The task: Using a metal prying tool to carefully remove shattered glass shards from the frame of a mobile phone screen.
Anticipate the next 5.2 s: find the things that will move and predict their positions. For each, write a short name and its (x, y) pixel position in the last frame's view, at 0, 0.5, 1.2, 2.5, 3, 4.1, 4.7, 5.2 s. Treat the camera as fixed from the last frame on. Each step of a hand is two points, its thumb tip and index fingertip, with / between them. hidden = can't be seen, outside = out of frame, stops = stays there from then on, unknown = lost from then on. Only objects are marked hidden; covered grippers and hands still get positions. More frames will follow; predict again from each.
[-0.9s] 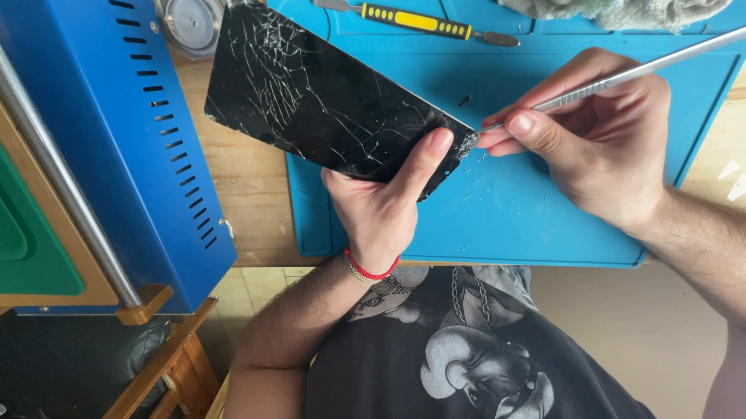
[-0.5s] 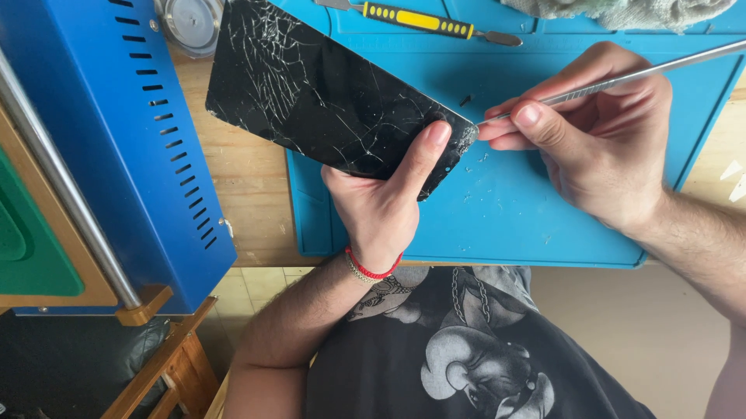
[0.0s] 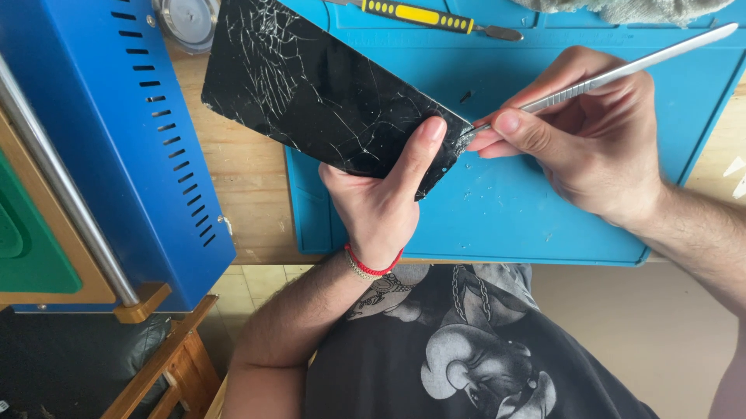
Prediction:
silver metal scalpel: (604, 79) (554, 120) (615, 75) (583, 85) (605, 71) (592, 80) (591, 79) (669, 69)
right hand: (497, 122)/(512, 117) (467, 179)/(474, 168) (510, 118)/(523, 111) (496, 161)/(511, 139) (510, 112)/(534, 105) (499, 141)/(524, 120) (496, 138)/(522, 119) (585, 55)/(605, 53)

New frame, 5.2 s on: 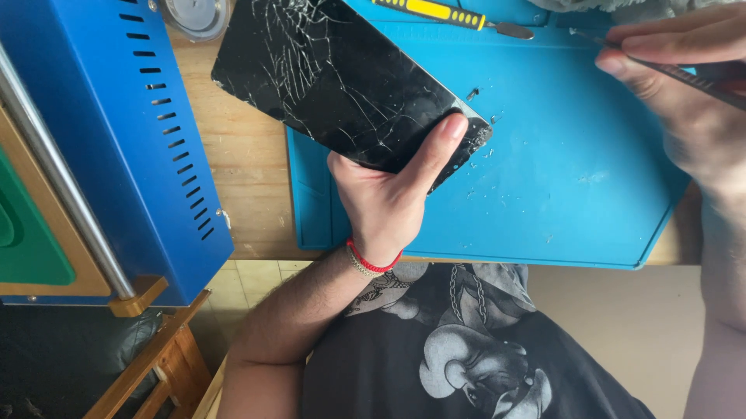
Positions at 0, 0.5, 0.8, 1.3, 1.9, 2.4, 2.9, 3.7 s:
silver metal scalpel: (676, 73) (600, 108) (639, 106) (622, 88) (636, 98) (665, 109) (630, 80) (631, 83)
right hand: (592, 58)/(613, 56) (559, 76)/(563, 71) (578, 74)/(585, 72) (546, 55)/(564, 40) (583, 63)/(586, 40) (607, 117)/(591, 101) (534, 123)/(541, 102) (533, 129)/(537, 117)

